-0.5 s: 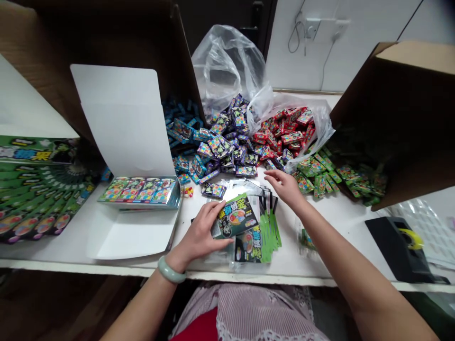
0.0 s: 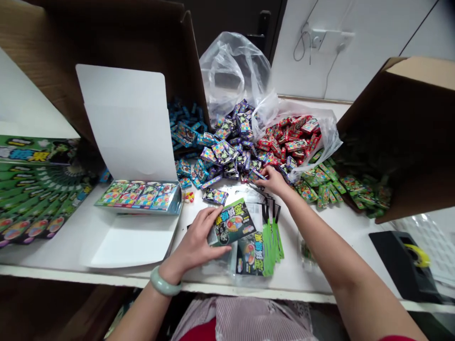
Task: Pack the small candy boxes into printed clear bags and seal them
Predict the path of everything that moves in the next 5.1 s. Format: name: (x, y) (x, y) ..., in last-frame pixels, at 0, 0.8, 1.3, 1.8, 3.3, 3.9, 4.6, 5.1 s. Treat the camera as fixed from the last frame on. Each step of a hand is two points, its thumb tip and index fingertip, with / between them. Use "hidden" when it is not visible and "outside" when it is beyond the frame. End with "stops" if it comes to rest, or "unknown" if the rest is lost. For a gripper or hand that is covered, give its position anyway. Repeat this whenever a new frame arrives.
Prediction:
printed clear bag: (230, 224) (238, 230) (252, 233) (245, 232) (224, 221) (222, 223) (241, 236) (249, 239)
purple candy box: (259, 174) (285, 208) (284, 230) hidden hidden hidden hidden hidden
blue candy box: hidden hidden hidden hidden (272, 215) (263, 223) (274, 239) (276, 235)
left hand: (226, 245)/(223, 207) (233, 249)/(235, 213) (243, 257)/(247, 215) (242, 265)/(236, 213) (223, 244)/(217, 208) (221, 244)/(214, 210) (233, 257)/(235, 217) (241, 266)/(243, 220)
right hand: (254, 182)/(259, 176) (290, 221)/(282, 198) (289, 246)/(268, 215) (274, 226)/(266, 208) (287, 223)/(284, 222) (276, 213)/(269, 202) (291, 254)/(267, 231) (286, 249)/(262, 223)

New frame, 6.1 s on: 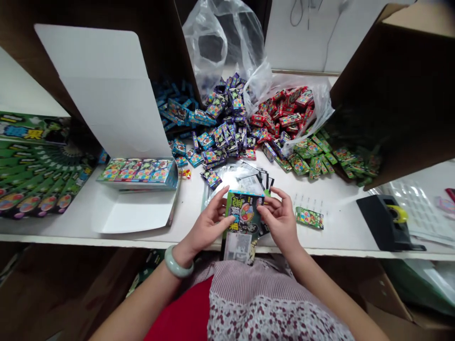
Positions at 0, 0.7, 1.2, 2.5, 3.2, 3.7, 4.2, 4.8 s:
printed clear bag: (243, 224) (233, 232) (231, 231) (237, 220) (236, 230) (232, 232) (143, 156) (133, 165)
printed clear bag: (263, 210) (263, 210) (263, 210) (263, 210) (263, 210) (263, 210) (263, 210) (254, 205)
left hand: (234, 218)/(229, 188) (226, 208)/(225, 207) (226, 204)/(222, 206) (226, 196)/(225, 192) (232, 203)/(233, 203) (234, 204)/(229, 203) (133, 176)/(127, 159) (232, 200)/(230, 187)
right hand: (260, 207)/(270, 190) (245, 210)/(249, 209) (238, 204)/(242, 206) (323, 200)/(322, 200) (236, 200)/(242, 201) (233, 200)/(240, 199) (264, 184)/(265, 180) (259, 196)/(266, 198)

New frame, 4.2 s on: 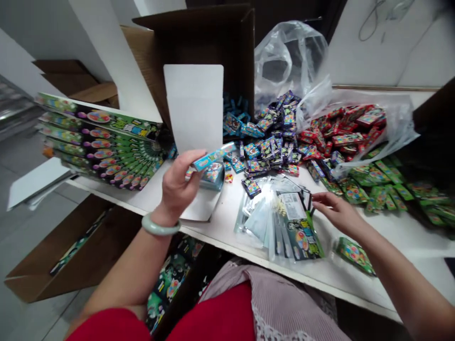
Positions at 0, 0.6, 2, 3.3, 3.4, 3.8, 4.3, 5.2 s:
printed clear bag: (213, 158) (195, 163) stops
printed clear bag: (299, 225) (297, 223) (299, 203) (299, 258) (301, 259) (298, 255) (293, 258) (295, 255)
left hand: (204, 173)/(204, 159) (274, 211)/(272, 198) (278, 205)/(286, 196) (291, 209)/(291, 212) (294, 210)/(294, 202) (297, 211)/(294, 209) (288, 221)/(290, 220) (291, 212)/(292, 211)
right hand: (310, 203)/(310, 199) (302, 214)/(309, 218) (308, 205)/(299, 206) (326, 222)/(326, 222) (326, 222)/(324, 211) (315, 218)/(317, 217) (315, 233)/(312, 231) (390, 236)/(391, 241)

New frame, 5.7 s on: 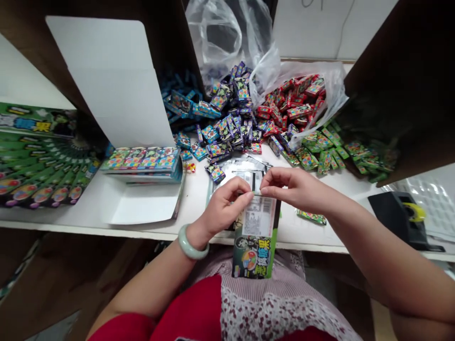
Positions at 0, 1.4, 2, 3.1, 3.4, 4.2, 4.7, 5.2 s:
printed clear bag: (256, 237) (238, 194) (253, 195) (237, 186) (245, 189) (244, 192) (244, 191) (246, 197)
green candy box: hidden (325, 165) (317, 177) (286, 162) (280, 185) (278, 177) (285, 177) (274, 195)
left hand: (252, 195)/(251, 200) (213, 194)/(206, 188) (250, 205)/(253, 182) (240, 201)/(239, 174) (243, 207)/(246, 176) (243, 215)/(243, 180) (244, 212)/(244, 179) (246, 218)/(248, 184)
right hand: (257, 193)/(263, 194) (317, 169)/(327, 165) (325, 180)/(316, 173) (286, 177)/(279, 157) (287, 202)/(268, 174) (279, 193)/(274, 166) (282, 194)/(278, 167) (278, 209)/(263, 178)

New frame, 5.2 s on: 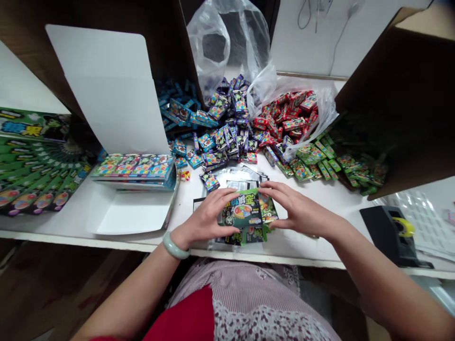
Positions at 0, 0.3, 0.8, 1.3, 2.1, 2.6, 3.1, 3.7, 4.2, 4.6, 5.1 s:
printed clear bag: (240, 208) (238, 204) (228, 201) (223, 197) (225, 201) (229, 202) (237, 209) (239, 213) (229, 205) (222, 200) (216, 197)
red candy box: hidden hidden (265, 135) (266, 152) (275, 186) (278, 183) (266, 206) (259, 210) hidden hidden hidden
purple candy box: hidden hidden hidden hidden hidden hidden hidden hidden (257, 149) (263, 150) (266, 158)
left hand: (238, 231)/(242, 196) (236, 224)/(236, 190) (225, 215)/(224, 184) (220, 212)/(218, 182) (224, 219)/(223, 190) (229, 219)/(229, 190) (233, 231)/(237, 196) (233, 238)/(239, 204) (226, 223)/(227, 190) (222, 216)/(219, 185) (218, 212)/(213, 183)
right hand: (271, 223)/(257, 192) (259, 208)/(251, 190) (262, 140)/(268, 133) (270, 155)/(270, 151) (281, 177)/(279, 175) (275, 193)/(277, 175) (274, 222)/(255, 199) (257, 224)/(244, 199) (249, 203)/(238, 189) (257, 157)/(260, 151) (271, 155)/(269, 152)

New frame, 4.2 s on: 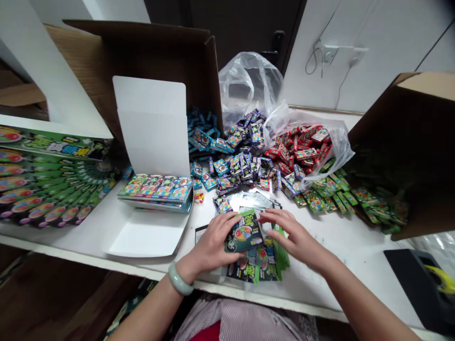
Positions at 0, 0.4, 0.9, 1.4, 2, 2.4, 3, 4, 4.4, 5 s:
printed clear bag: (244, 233) (237, 226) (232, 223) (236, 230) (247, 231) (247, 232) (252, 240) (214, 249) (202, 244) (216, 234)
purple candy box: (276, 180) (279, 179) (282, 187) (296, 216) (293, 214) (293, 222) (282, 238) hidden hidden hidden
blue candy box: hidden hidden hidden hidden hidden hidden hidden hidden (205, 169) (250, 198)
left hand: (241, 253)/(244, 218) (238, 246)/(237, 213) (234, 241)/(232, 210) (238, 249)/(236, 217) (247, 250)/(248, 217) (245, 255)/(247, 219) (251, 269)/(256, 228) (206, 305)/(212, 230) (195, 292)/(201, 228) (214, 267)/(213, 221)
right hand: (267, 234)/(257, 219) (272, 185)/(275, 178) (287, 184)/(284, 180) (299, 209)/(289, 207) (291, 224)/(292, 205) (294, 237)/(287, 209) (285, 255)/(266, 226) (203, 187)/(204, 189) (195, 186)/(200, 181) (257, 212)/(254, 183)

